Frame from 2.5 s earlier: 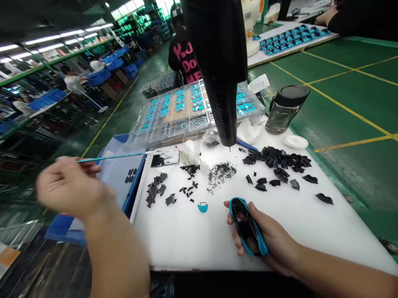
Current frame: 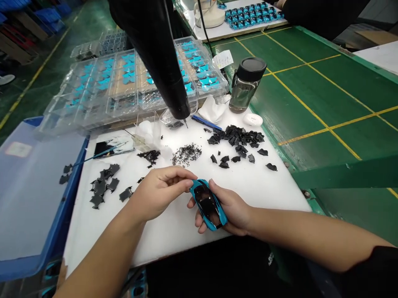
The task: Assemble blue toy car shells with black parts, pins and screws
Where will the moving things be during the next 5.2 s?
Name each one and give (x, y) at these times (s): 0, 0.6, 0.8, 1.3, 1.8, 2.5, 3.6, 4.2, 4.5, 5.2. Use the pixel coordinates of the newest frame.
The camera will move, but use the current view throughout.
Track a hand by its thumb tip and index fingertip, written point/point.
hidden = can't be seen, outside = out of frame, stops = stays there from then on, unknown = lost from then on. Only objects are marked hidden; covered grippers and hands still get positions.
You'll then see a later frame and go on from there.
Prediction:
blue toy car shell: (208, 204) (210, 206) (210, 206) (210, 208) (210, 207) (212, 208) (218, 205) (214, 208) (216, 208) (217, 213)
left hand: (194, 181)/(196, 181) (198, 182)/(203, 184) (197, 181)/(201, 179) (202, 184)/(201, 190) (205, 184)/(201, 189) (204, 184)/(201, 189) (197, 176)/(191, 194) (203, 182)/(196, 192) (204, 184)/(197, 194) (206, 185)/(199, 197)
right hand: (208, 177)/(190, 200) (208, 178)/(190, 207) (209, 178)/(190, 208) (209, 179)/(191, 212) (208, 178)/(191, 211) (209, 178)/(191, 212) (212, 181)/(190, 198) (211, 177)/(195, 202) (213, 176)/(194, 203) (216, 174)/(192, 205)

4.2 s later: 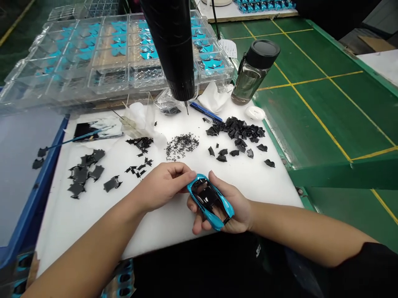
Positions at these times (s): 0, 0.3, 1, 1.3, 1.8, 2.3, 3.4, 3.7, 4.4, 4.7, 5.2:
blue toy car shell: (210, 202) (211, 202) (214, 209) (214, 209) (214, 208) (208, 211) (208, 197) (207, 199) (209, 206) (208, 207) (210, 213)
left hand: (200, 174)/(192, 185) (201, 176)/(192, 186) (203, 178)/(194, 190) (203, 180)/(194, 191) (203, 180)/(195, 190) (193, 170)/(194, 185) (145, 185)/(147, 182) (150, 190)/(152, 186) (191, 196)/(202, 191) (187, 196)/(200, 190) (185, 213)/(202, 172)
right hand: (208, 169)/(190, 195) (209, 169)/(189, 196) (215, 167)/(187, 199) (216, 167)/(187, 199) (214, 167)/(188, 197) (207, 174)/(182, 194) (211, 167)/(189, 177) (208, 169)/(188, 182) (210, 170)/(186, 196) (208, 170)/(185, 195) (212, 168)/(184, 205)

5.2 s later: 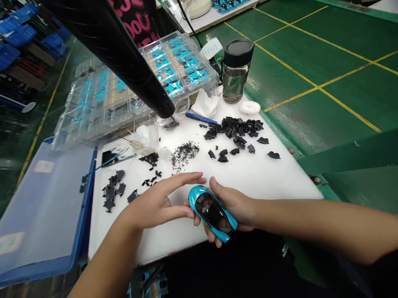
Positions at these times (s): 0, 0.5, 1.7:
blue toy car shell: (212, 214) (210, 214) (201, 194)
left hand: (191, 216)/(200, 176) (191, 214)/(199, 178) (190, 201)/(188, 171)
right hand: (208, 171)/(187, 209) (204, 173)/(197, 222) (200, 209)/(190, 191)

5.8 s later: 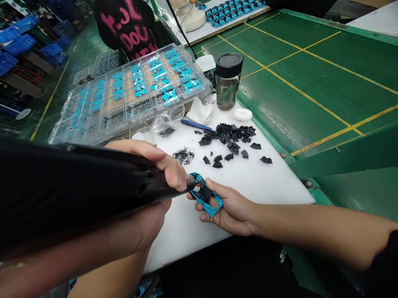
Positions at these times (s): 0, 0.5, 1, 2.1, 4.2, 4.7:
blue toy car shell: (205, 195) (205, 194) (194, 211) (199, 205) (195, 198) (195, 199)
black electric screwdriver: hidden hidden (35, 148) (87, 169) (106, 53) (106, 53)
right hand: (205, 177)/(193, 184) (205, 176)/(193, 185) (190, 222)/(186, 208) (200, 185)/(197, 182) (195, 208)/(193, 189) (194, 209)/(191, 187)

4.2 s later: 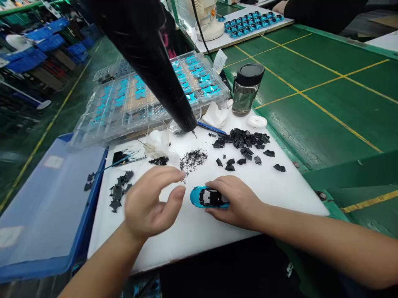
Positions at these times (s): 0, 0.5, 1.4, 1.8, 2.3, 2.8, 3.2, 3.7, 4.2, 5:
blue toy car shell: (210, 198) (210, 199) (211, 195) (209, 195) (210, 188) (218, 185) (218, 188) (215, 195) (211, 198) (209, 188)
right hand: (208, 208)/(207, 189) (208, 208)/(206, 186) (209, 205)/(210, 185) (211, 210)/(209, 184) (218, 198)/(216, 164) (219, 177)/(214, 160) (218, 178)/(213, 162) (213, 179)/(203, 176) (208, 183)/(197, 186) (216, 176)/(214, 174)

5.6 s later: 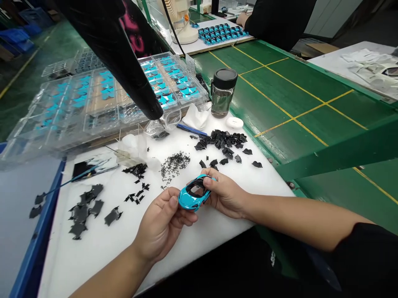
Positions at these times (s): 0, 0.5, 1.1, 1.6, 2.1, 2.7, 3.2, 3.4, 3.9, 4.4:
blue toy car shell: (197, 192) (193, 189) (193, 222) (195, 232) (194, 239) (191, 237) (187, 230) (187, 220) (196, 195) (196, 194)
left hand: (181, 197)/(184, 200) (174, 183)/(180, 186) (183, 191)/(192, 200) (190, 197)/(198, 202) (191, 201)/(199, 204) (178, 199)/(192, 200) (172, 200)/(189, 199) (170, 202)/(184, 196) (176, 198)/(183, 188) (182, 205)/(183, 188)
right hand: (203, 178)/(203, 177) (200, 185)/(196, 175) (195, 203)/(186, 214) (196, 211)/(186, 222) (197, 222)/(186, 225) (196, 225)/(189, 221) (194, 225)/(195, 220) (195, 210)/(199, 209) (202, 181)/(202, 183) (201, 178)/(203, 186)

